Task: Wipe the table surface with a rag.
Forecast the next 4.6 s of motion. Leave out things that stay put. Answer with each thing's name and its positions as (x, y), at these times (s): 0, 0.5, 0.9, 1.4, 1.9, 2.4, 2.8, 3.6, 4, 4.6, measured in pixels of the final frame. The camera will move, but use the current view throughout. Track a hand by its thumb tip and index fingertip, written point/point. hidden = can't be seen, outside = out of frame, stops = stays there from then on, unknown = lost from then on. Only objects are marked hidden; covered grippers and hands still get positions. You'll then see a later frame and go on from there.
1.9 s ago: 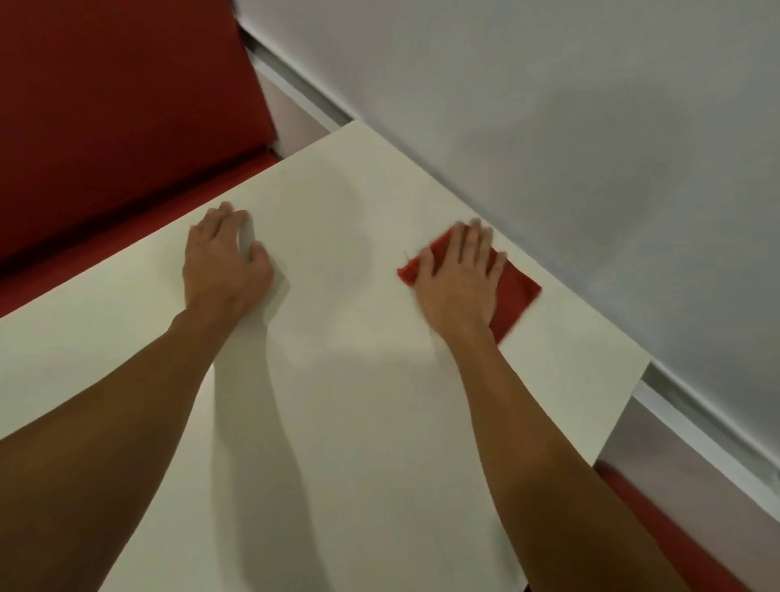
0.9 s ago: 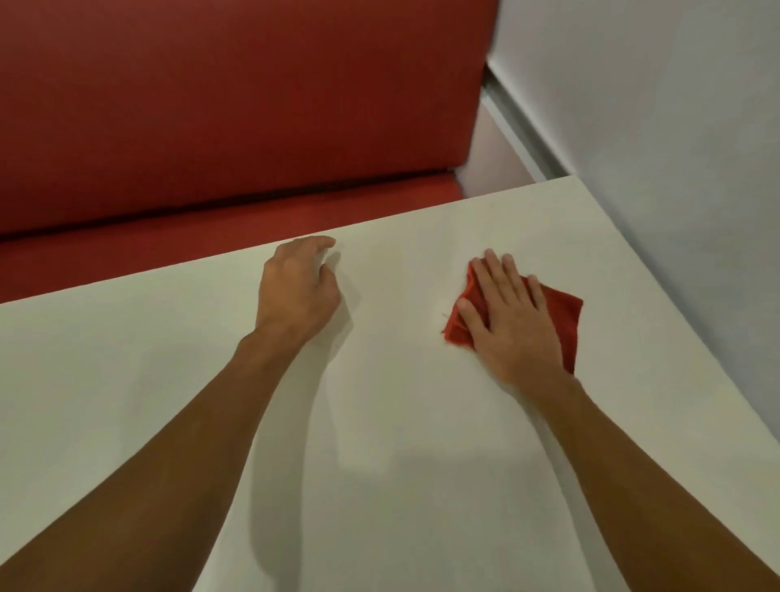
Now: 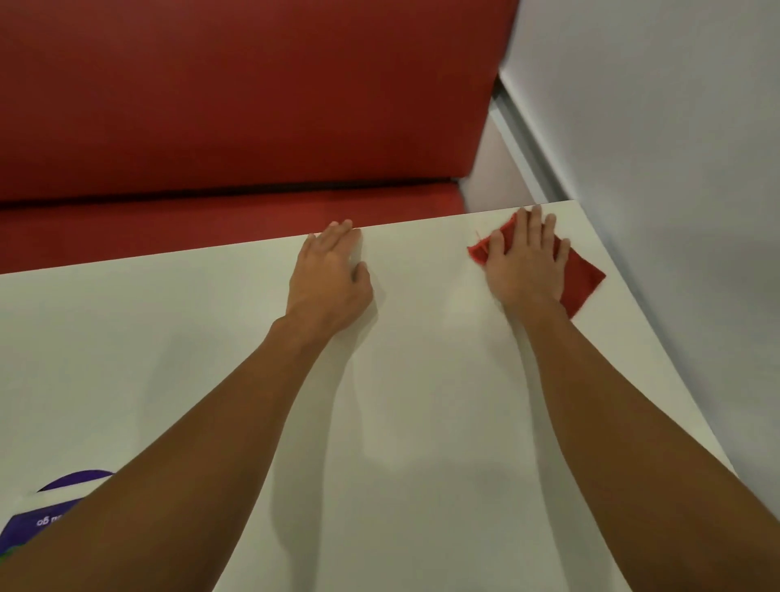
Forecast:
red rag: (536, 265) (550, 274) (375, 271) (371, 409) (453, 526) (461, 518) (460, 530) outside outside outside
left hand: (358, 263)/(351, 226) (343, 262)/(336, 229) (241, 283)/(236, 247) (269, 330)/(279, 292) (431, 451)/(448, 413) (448, 459)/(445, 437) (423, 466)/(430, 449) outside outside outside
right hand: (499, 232)/(526, 209) (509, 247)/(527, 217) (318, 259)/(333, 217) (303, 409)/(324, 344) (453, 517)/(508, 450) (518, 515)/(526, 493) (523, 519)/(530, 512) outside outside outside

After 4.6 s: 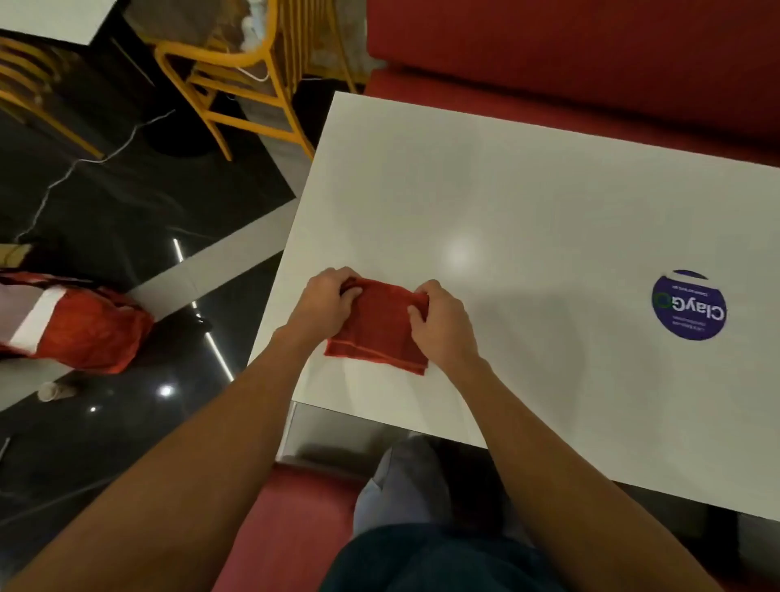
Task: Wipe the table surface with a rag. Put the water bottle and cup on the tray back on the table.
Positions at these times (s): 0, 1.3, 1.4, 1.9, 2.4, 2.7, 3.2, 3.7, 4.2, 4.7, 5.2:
red rag: (379, 325) (311, 333) (311, 332) (330, 346) stops
left hand: (355, 286)/(360, 283) (300, 347)/(302, 306) (299, 346)/(301, 306) (366, 321)/(368, 303) (572, 359)/(579, 351) (720, 427)/(723, 416) outside outside outside outside outside
right hand: (413, 306)/(417, 297) (320, 356)/(329, 320) (320, 357)/(329, 320) (398, 347)/(404, 320) (594, 394)/(606, 368) (714, 451)/(732, 432) outside outside outside outside outside

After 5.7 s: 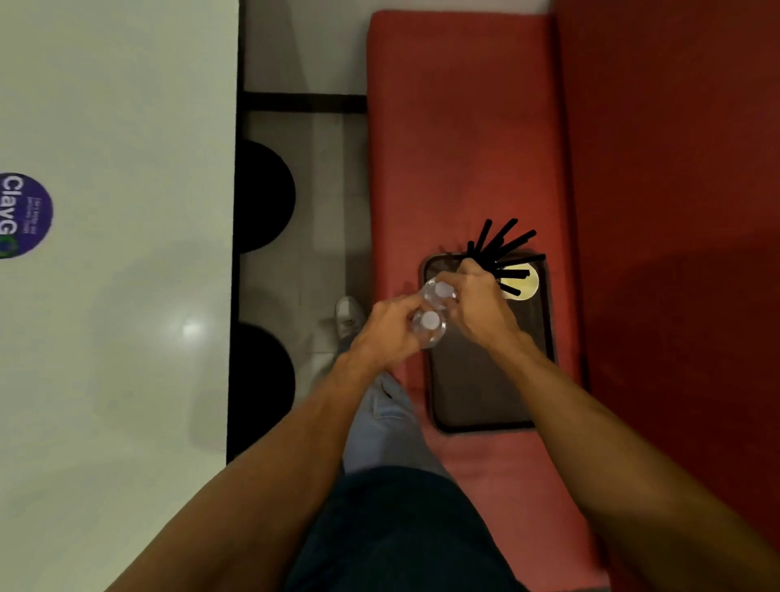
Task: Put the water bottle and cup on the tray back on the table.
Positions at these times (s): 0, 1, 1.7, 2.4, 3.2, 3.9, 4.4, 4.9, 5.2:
clear water bottle with blue label: (428, 325) (105, 221) outside outside outside outside stops
clear water bottle with blue and red label: (440, 293) (79, 145) outside outside outside stops
left hand: (436, 329)/(435, 314) outside outside outside outside outside (208, 272)/(217, 264) (368, 281)/(375, 279) (414, 289)/(420, 286)
right hand: (444, 299)/(438, 293) outside outside outside outside (9, 219)/outside (282, 285)/(273, 250) (419, 309)/(416, 289) (459, 314)/(463, 299)

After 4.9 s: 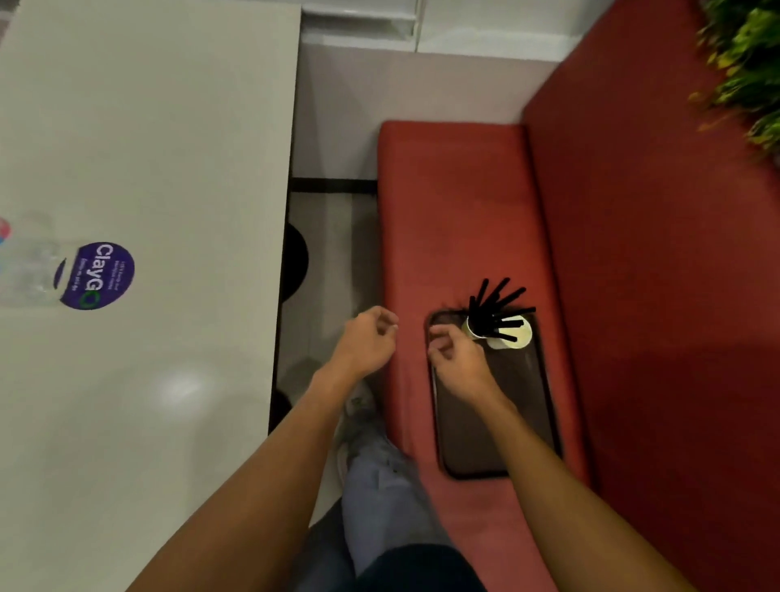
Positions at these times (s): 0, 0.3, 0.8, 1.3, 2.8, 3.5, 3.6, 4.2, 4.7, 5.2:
patterned paper cup of black straws: (483, 323) (483, 323) (483, 323) (477, 324) (203, 182) (91, 217) (88, 217) (72, 218) (63, 213) (63, 213)
left hand: (390, 327)/(395, 326) (425, 335)/(431, 334) (457, 337)/(458, 321) (477, 335)/(483, 318) (200, 180)/(172, 169) (64, 211)/(58, 216) (58, 209)/(57, 222) (41, 211)/(42, 230) (129, 200)/(133, 199) (291, 231)/(295, 229)
right hand: (432, 352)/(429, 334) (465, 358)/(468, 345) (469, 353)/(486, 337) (468, 347)/(481, 331) (213, 163)/(208, 160) (86, 181)/(77, 180) (79, 178)/(69, 177) (67, 184)/(71, 187) (175, 184)/(170, 180) (329, 239)/(324, 232)

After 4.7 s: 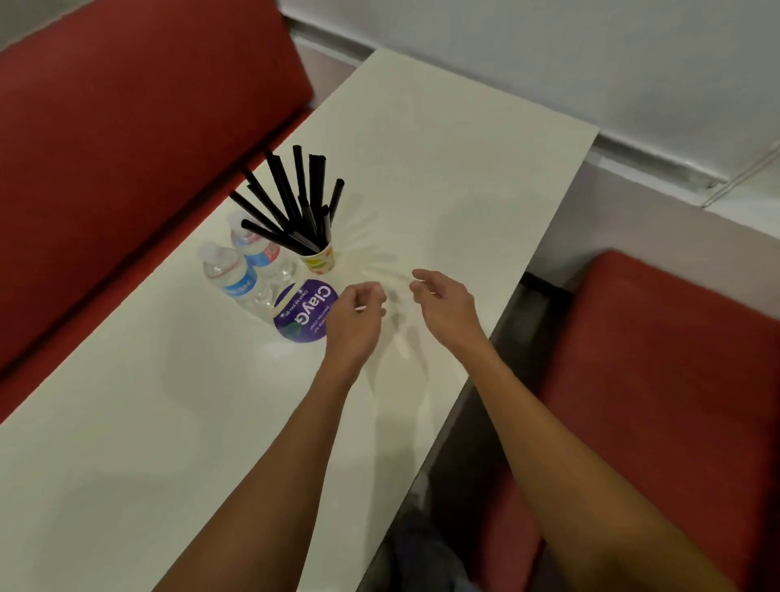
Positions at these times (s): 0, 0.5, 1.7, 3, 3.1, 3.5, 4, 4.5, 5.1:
empty white paper cup: outside outside outside (664, 534) (655, 514) (553, 425) (424, 353) (363, 290) (359, 251)
left hand: (376, 286)/(379, 284) (507, 397)/(509, 392) (656, 584)/(636, 551) (656, 576)/(654, 511) (658, 565)/(651, 495) (566, 479)/(546, 399) (434, 391)/(398, 329) (360, 313)/(333, 282) (357, 264)/(340, 263)
right hand: (417, 284)/(412, 272) (538, 419)/(532, 401) outside (698, 529)/(696, 524) (685, 508)/(684, 501) (586, 422)/(585, 405) (459, 343)/(447, 336) (391, 282)/(384, 277) (384, 244)/(379, 242)

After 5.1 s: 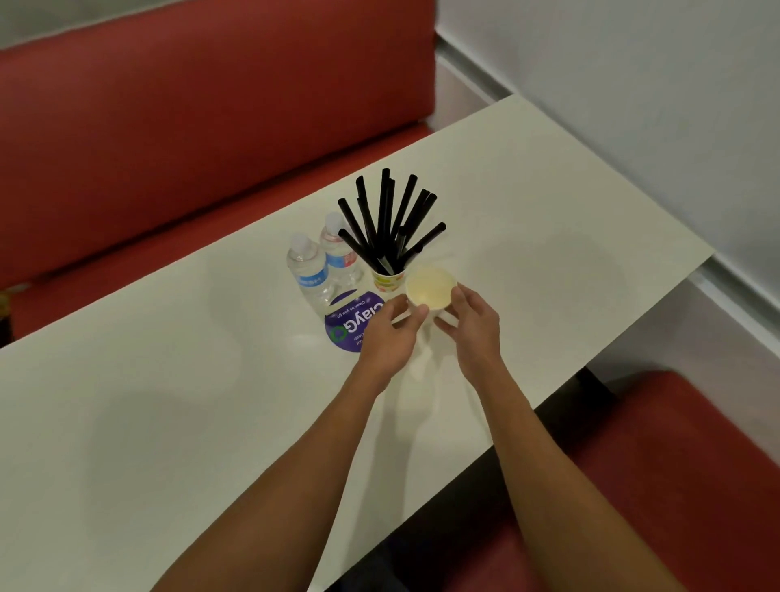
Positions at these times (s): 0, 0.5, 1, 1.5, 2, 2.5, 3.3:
patterned paper cup of black straws: (389, 271) (389, 271) (389, 271) (383, 263) stops
empty white paper cup: (430, 289) (431, 274) (430, 274) (430, 274) (430, 274) (429, 276) (419, 268)
left hand: (425, 304)/(408, 292) (427, 289)/(410, 276) (393, 299)/(385, 284) (389, 280)/(378, 268) (388, 280)/(373, 271) (415, 283)/(402, 286) (400, 277)/(404, 276)
right hand: (457, 293)/(452, 287) (456, 279)/(449, 273) (477, 241)/(447, 254) (430, 217)/(405, 255) (438, 211)/(409, 243) (465, 265)/(446, 271) (448, 270)/(433, 273)

